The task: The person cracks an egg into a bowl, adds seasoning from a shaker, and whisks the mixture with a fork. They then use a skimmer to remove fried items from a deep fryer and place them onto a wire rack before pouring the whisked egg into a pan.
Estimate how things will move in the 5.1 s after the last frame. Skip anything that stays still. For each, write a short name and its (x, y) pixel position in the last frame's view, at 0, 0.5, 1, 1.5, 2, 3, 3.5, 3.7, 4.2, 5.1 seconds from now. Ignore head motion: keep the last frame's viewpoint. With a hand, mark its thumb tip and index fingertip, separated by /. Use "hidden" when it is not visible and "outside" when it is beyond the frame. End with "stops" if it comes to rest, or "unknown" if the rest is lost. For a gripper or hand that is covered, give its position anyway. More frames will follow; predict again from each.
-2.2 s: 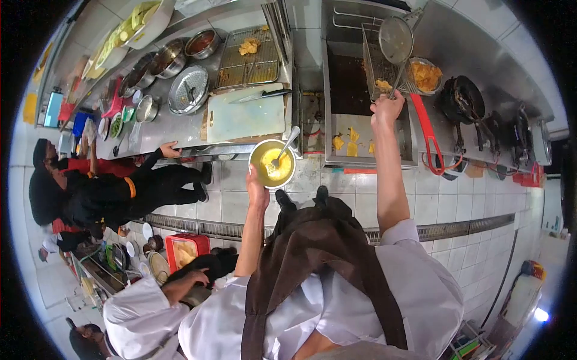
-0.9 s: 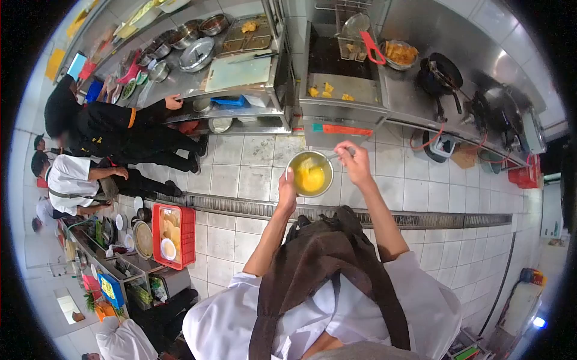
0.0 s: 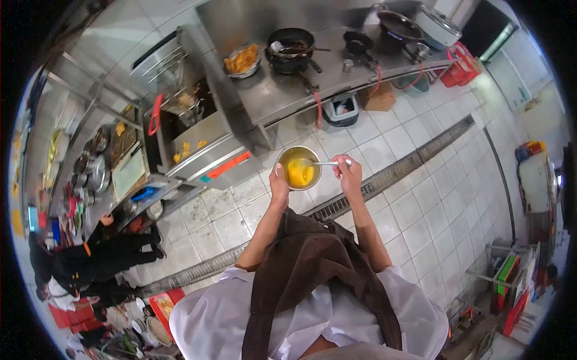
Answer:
metal bowl of egg: (298, 168) (348, 133) (378, 92) (388, 79) (344, 87) (186, 230) (150, 221) (139, 221) (134, 227) (132, 195)
metal fork: (325, 163) (368, 129) (395, 87) (403, 72) (358, 69) (183, 214) (152, 207) (142, 207) (136, 213) (138, 183)
round mesh skimmer: (171, 79) (171, 79) (171, 79) (171, 79) (171, 79) (171, 79) (167, 62) (142, 72) (136, 116) (187, 102)
left hand: (278, 162)/(284, 160) (333, 121)/(335, 122) (364, 81)/(362, 84) (376, 71)/(374, 76) (331, 91)/(333, 92) (179, 244)/(183, 234) (140, 232)/(146, 224) (129, 230)/(136, 222) (124, 235)/(131, 228) (122, 201)/(130, 195)
right hand: (336, 158)/(330, 163) (379, 125)/(374, 128) (405, 83)/(400, 86) (411, 68)/(408, 70) (364, 52)/(358, 53) (144, 109)/(148, 106) (145, 91)/(155, 89) (130, 98)/(129, 99) (141, 137)/(137, 143) (190, 118)/(185, 120)

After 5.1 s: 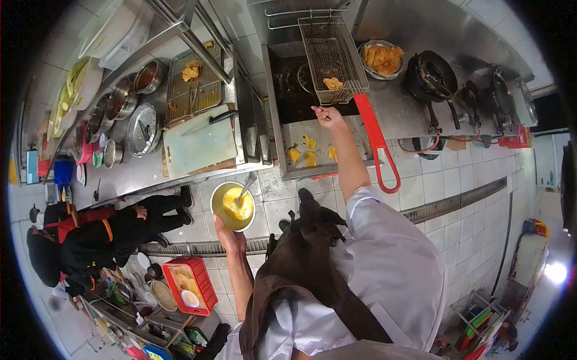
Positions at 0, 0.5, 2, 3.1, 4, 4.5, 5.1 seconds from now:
metal bowl of egg: (233, 206) (234, 206) (222, 227) (224, 209) (243, 197) (241, 208) (261, 214)
metal fork: (245, 189) (246, 189) (227, 206) (234, 191) (261, 179) (258, 192) (281, 206)
round mesh skimmer: (313, 79) (316, 81) (174, 83) (238, 84) (343, 54) (335, 47) (445, 45)
small golden fried piece: hidden (320, 77) (174, 87) hidden hidden hidden hidden
left hand: (214, 215)/(225, 203) (215, 215)/(226, 202) (206, 241)/(212, 227) (206, 220)/(215, 207) (223, 203)/(232, 190) (219, 215)/(228, 202) (240, 217)/(252, 206)
right hand: (320, 107)/(313, 106) (321, 122)/(317, 124) (198, 116)/(200, 119) (298, 163)/(295, 153) (319, 109)/(327, 113) (320, 110)/(322, 115) (383, 114)/(368, 127)

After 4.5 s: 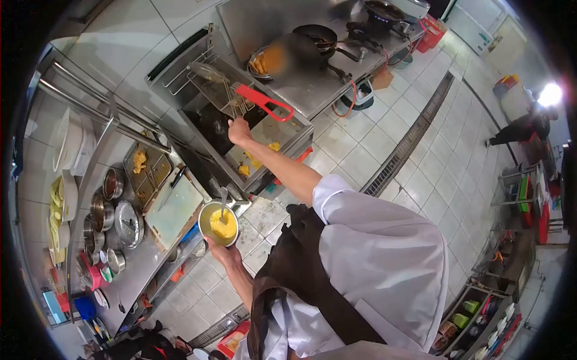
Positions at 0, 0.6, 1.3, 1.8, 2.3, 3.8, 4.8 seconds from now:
metal bowl of egg: (218, 224) (233, 217) (326, 133) (350, 81) (361, 44) (387, 19) (386, 3)
metal fork: (224, 204) (244, 201) (336, 126) (360, 76) (368, 42) (397, 10) outside
round mesh skimmer: (209, 74) (216, 21) (341, 34) (325, 34) (314, 36) stops
left hand: (203, 237)/(207, 227) (216, 227)/(223, 217) (312, 132)/(318, 130) (338, 78)/(341, 78) (351, 39)/(354, 42) (382, 15)/(382, 17) outside/(382, 2)
right hand: (229, 120)/(235, 123) (227, 76)/(226, 90) (363, 63)/(362, 68) (352, 48)/(353, 52) (342, 42)/(344, 47) (397, 7)/(396, 8) outside

